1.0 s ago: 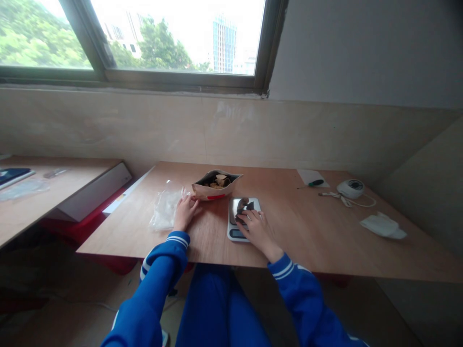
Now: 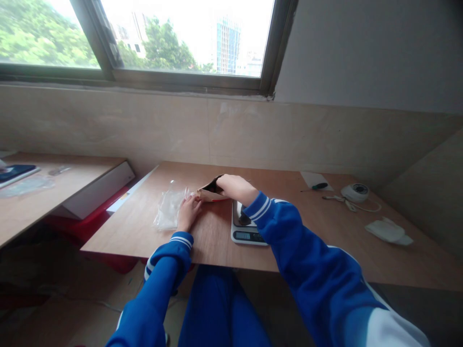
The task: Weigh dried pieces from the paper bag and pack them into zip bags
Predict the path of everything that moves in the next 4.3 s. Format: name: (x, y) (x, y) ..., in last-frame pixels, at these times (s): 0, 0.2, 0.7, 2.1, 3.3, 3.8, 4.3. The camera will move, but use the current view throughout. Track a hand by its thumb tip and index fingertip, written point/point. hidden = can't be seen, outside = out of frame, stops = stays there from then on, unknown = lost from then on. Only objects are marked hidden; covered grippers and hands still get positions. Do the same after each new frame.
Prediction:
brown paper bag with red label: (211, 191) (212, 193) (213, 190) (213, 177) stops
right hand: (219, 191)/(218, 191) (223, 195)/(219, 195) (224, 191)/(221, 190) (289, 228)/(283, 232) (284, 228)/(277, 230) (261, 210)/(256, 201) (236, 166)/(227, 162)

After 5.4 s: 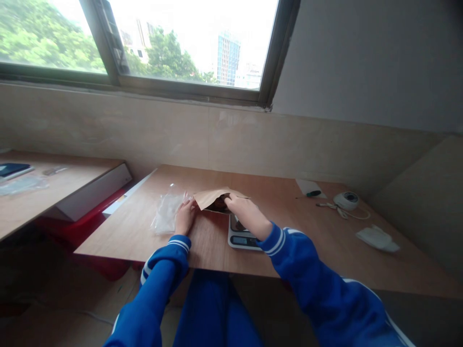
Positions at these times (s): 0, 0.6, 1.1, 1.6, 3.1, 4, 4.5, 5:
brown paper bag with red label: (216, 200) (212, 199) (213, 200) (213, 199) (212, 182) stops
curved dried brown piece: hidden hidden hidden hidden hidden (245, 205) (260, 188) (281, 231)
right hand: (236, 207)/(228, 204) (216, 208)/(215, 211) (216, 213)/(215, 216) unknown

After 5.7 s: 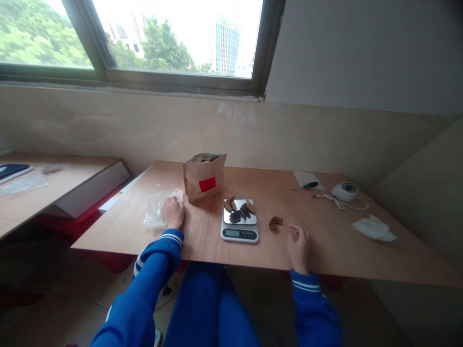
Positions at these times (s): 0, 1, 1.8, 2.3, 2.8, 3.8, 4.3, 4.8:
clear zip bag: (168, 203) (232, 217) (213, 208) (212, 205) hidden hidden (209, 211) (207, 211)
left hand: (180, 202)/(178, 198) (237, 233)/(244, 219) (208, 209)/(207, 201) (201, 209)/(200, 200) unknown
right hand: (292, 232)/(288, 228) (240, 221)/(237, 212) (231, 216)/(237, 200) (237, 214)/(239, 208) (244, 209)/(243, 206) (236, 212)/(232, 198) (255, 214)/(254, 200) (277, 235)/(275, 225)

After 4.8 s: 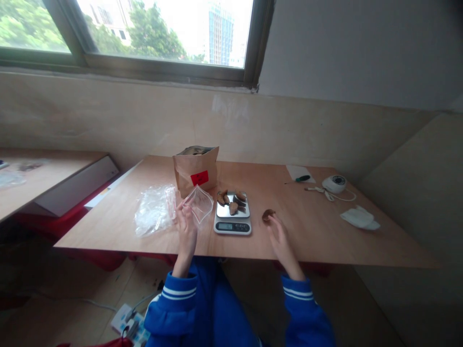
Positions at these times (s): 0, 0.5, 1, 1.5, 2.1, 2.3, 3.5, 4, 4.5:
clear zip bag: (198, 205) (201, 204) (203, 206) (212, 205) (206, 207) (203, 206) (211, 208) (226, 212) (227, 214)
bunch of dried brown pieces: (232, 202) (230, 201) (238, 201) (246, 188) (210, 195) (203, 209) (211, 212) (229, 220) (228, 221)
left hand: (186, 208)/(188, 200) (190, 205)/(192, 197) (192, 207)/(195, 200) (200, 203)/(202, 198) (199, 204)/(199, 197) (191, 205)/(193, 201) (191, 204)/(200, 196) (189, 207)/(214, 198) (210, 204)/(214, 203)
right hand: (269, 227)/(268, 218) (227, 209)/(235, 189) (235, 205)/(236, 197) (241, 187)/(239, 187) (203, 200)/(204, 196) (211, 189)/(207, 186) (231, 195)/(224, 189) (247, 192)/(249, 198) (248, 199)/(252, 210)

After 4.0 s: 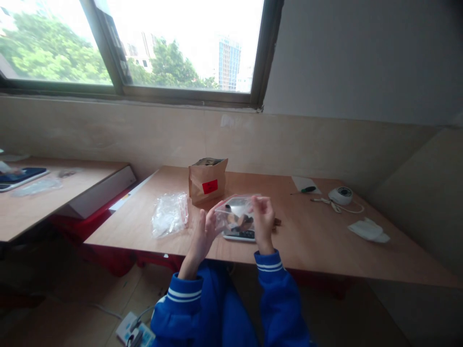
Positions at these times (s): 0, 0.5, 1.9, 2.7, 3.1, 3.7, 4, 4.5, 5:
clear zip bag: (235, 216) (236, 217) (239, 228) (242, 228) (240, 229) (243, 233) (244, 231) (244, 232) (244, 234)
bunch of dried brown pieces: (238, 222) (238, 222) (241, 233) (244, 232) (241, 234) (245, 238) stops
left hand: (203, 210)/(224, 203) (222, 207)/(224, 207) (215, 219)/(220, 216) (219, 215)/(220, 215) (216, 217)/(218, 216) (216, 217)/(217, 220) (223, 218)/(225, 217) (224, 221)/(225, 220) (224, 222)/(223, 222)
right hand: (254, 198)/(255, 204) (254, 204)/(258, 214) (263, 222)/(258, 218) (271, 224)/(266, 220) (272, 226)/(267, 225) stops

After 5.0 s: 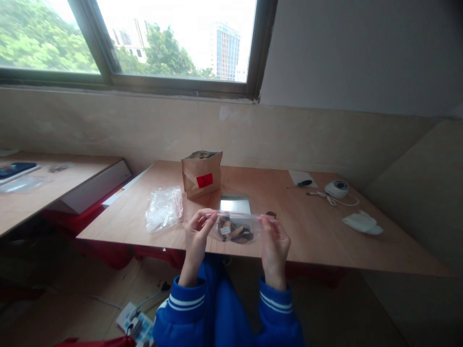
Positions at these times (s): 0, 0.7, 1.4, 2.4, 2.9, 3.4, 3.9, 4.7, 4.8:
left hand: (216, 216)/(216, 215) (222, 216)/(222, 215) (222, 217)/(222, 216) (223, 218)/(225, 215) (223, 218)/(226, 214) (217, 216)/(218, 215) (222, 219)/(223, 217) (223, 221)/(225, 222) (224, 221)/(226, 222)
right hand: (264, 219)/(261, 219) (257, 218)/(252, 216) (259, 219)/(256, 218) (260, 219)/(257, 219) (260, 218)/(257, 217) (255, 219)/(252, 218) (252, 221)/(248, 219) (256, 221)/(254, 222) (257, 221)/(253, 221)

